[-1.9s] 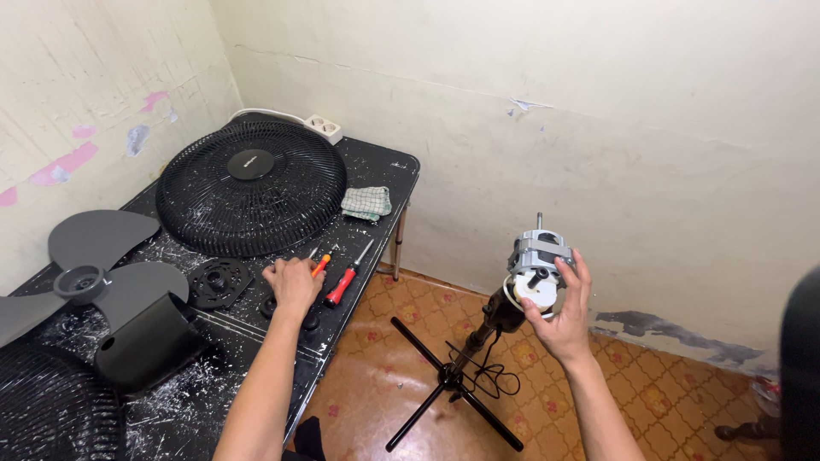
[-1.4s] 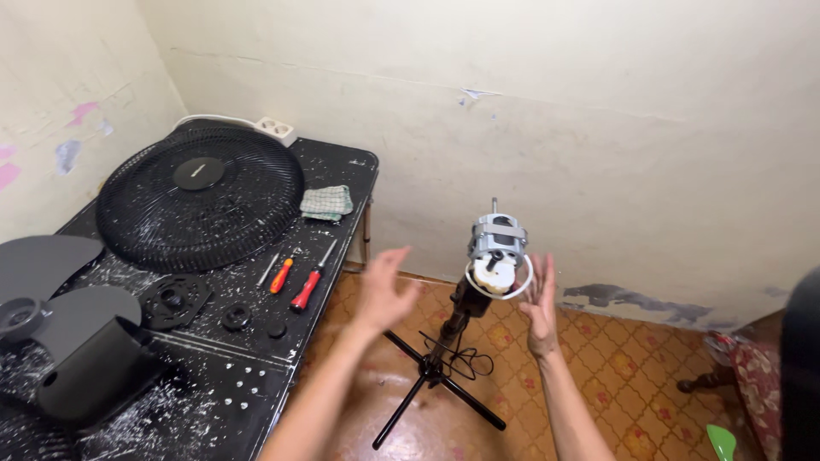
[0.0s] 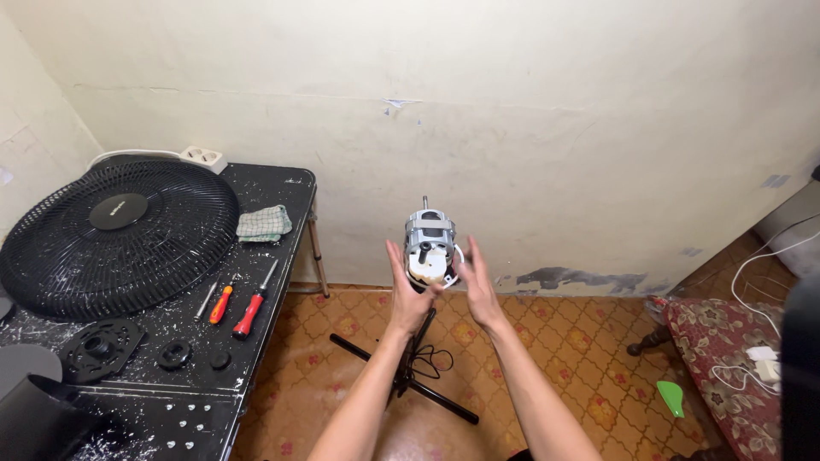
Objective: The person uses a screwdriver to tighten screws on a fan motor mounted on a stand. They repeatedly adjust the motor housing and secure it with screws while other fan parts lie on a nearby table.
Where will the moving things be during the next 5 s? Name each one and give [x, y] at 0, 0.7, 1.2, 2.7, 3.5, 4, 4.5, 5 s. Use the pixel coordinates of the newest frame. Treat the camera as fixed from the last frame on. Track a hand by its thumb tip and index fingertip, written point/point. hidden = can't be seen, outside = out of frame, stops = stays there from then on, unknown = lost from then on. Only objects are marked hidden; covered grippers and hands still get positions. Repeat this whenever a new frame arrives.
small silver screw: hidden hidden hidden hidden [155, 434] [128, 431] [280, 360] [409, 328]
left hand: [438, 286]/[383, 242] [430, 250]/[402, 208] [429, 240]/[415, 215] [167, 439]/[162, 422] [151, 442]/[152, 431] [114, 434]/[131, 429] [267, 358]/[283, 366] [397, 320]/[415, 331]
right hand: [462, 265]/[470, 238] [451, 236]/[463, 205] [434, 230]/[434, 208] [331, 323]/[321, 316] [231, 391]/[215, 386] [313, 358]/[304, 357] [375, 357]/[365, 356] [419, 341]/[419, 323]

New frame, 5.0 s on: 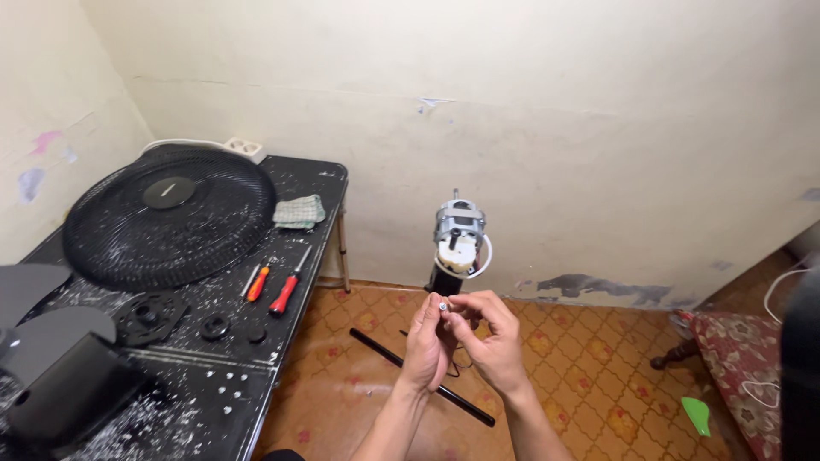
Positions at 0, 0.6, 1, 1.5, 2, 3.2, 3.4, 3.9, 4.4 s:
small silver screw: [443, 306] [468, 307] [496, 301] [455, 305] [429, 307] [493, 324] [504, 326] [515, 322] [477, 273]
left hand: [431, 299]/[448, 311] [463, 298]/[464, 314] [403, 270]/[450, 254] [407, 272]/[461, 243] [381, 274]/[433, 246] [461, 299]/[448, 252] [470, 288]/[454, 260] [475, 265]/[444, 258] [472, 272]/[439, 253]
right hand: [453, 317]/[454, 300] [475, 309]/[474, 305] [499, 299]/[491, 306] [466, 316]/[469, 296] [445, 332]/[444, 315] [494, 329]/[496, 325] [504, 332]/[506, 328] [518, 327]/[518, 321] [479, 274]/[481, 270]

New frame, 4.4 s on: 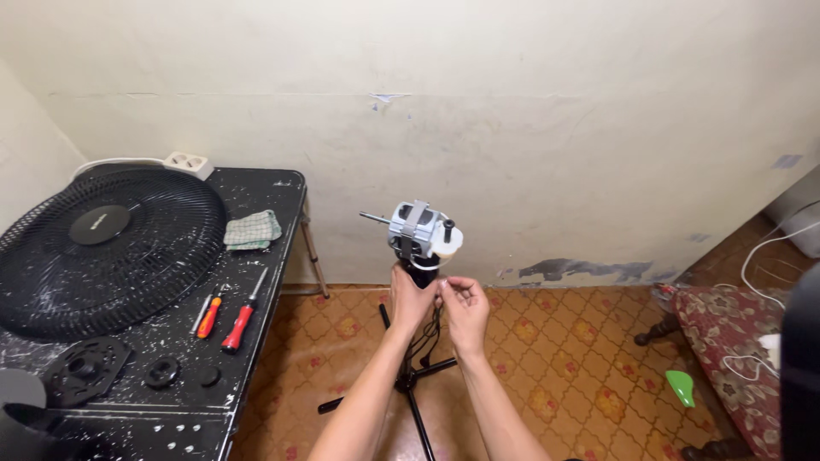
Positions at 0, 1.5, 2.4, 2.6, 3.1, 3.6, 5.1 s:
fan motor on black pedestal stand: [420, 238] [436, 235] [421, 231] stops
orange-handled screwdriver: [209, 316] [209, 316] [209, 316] [209, 316] [262, 266] [408, 265] [492, 273]
left hand: [440, 278]/[404, 260] [411, 250]/[406, 234] [214, 313]/[200, 312] [221, 318]/[201, 316] [272, 270]/[270, 268] [401, 264]/[415, 258] [379, 258]/[417, 253]
right hand: [444, 284]/[447, 279] [456, 268]/[455, 259] [445, 274]/[443, 254] [445, 274]/[444, 253] [449, 276]/[446, 253] [454, 275]/[445, 252] [509, 282]/[508, 267]

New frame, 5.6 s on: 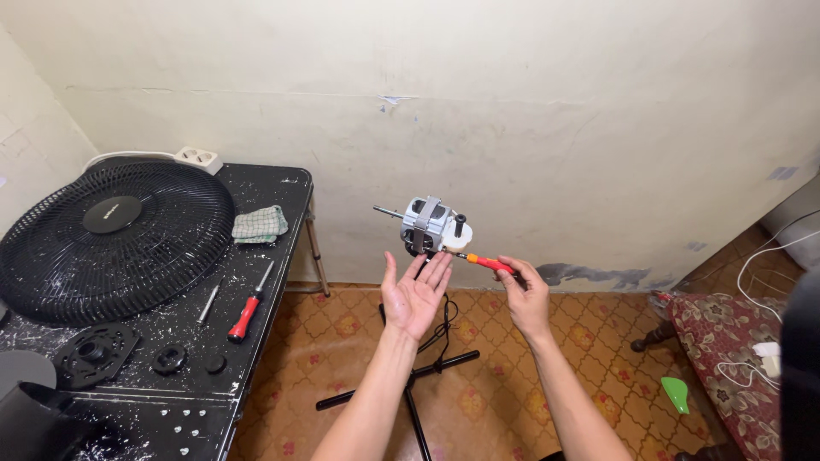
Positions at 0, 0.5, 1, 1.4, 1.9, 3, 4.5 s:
left hand: [383, 254]/[427, 251] [385, 255]/[425, 253] [402, 256]/[422, 252] [456, 266]/[421, 255] [451, 262]/[415, 253] stops
right hand: [502, 271]/[500, 257] [497, 272]/[496, 258] [499, 267]/[486, 261] [505, 265]/[482, 271] [493, 285]/[494, 266] stops

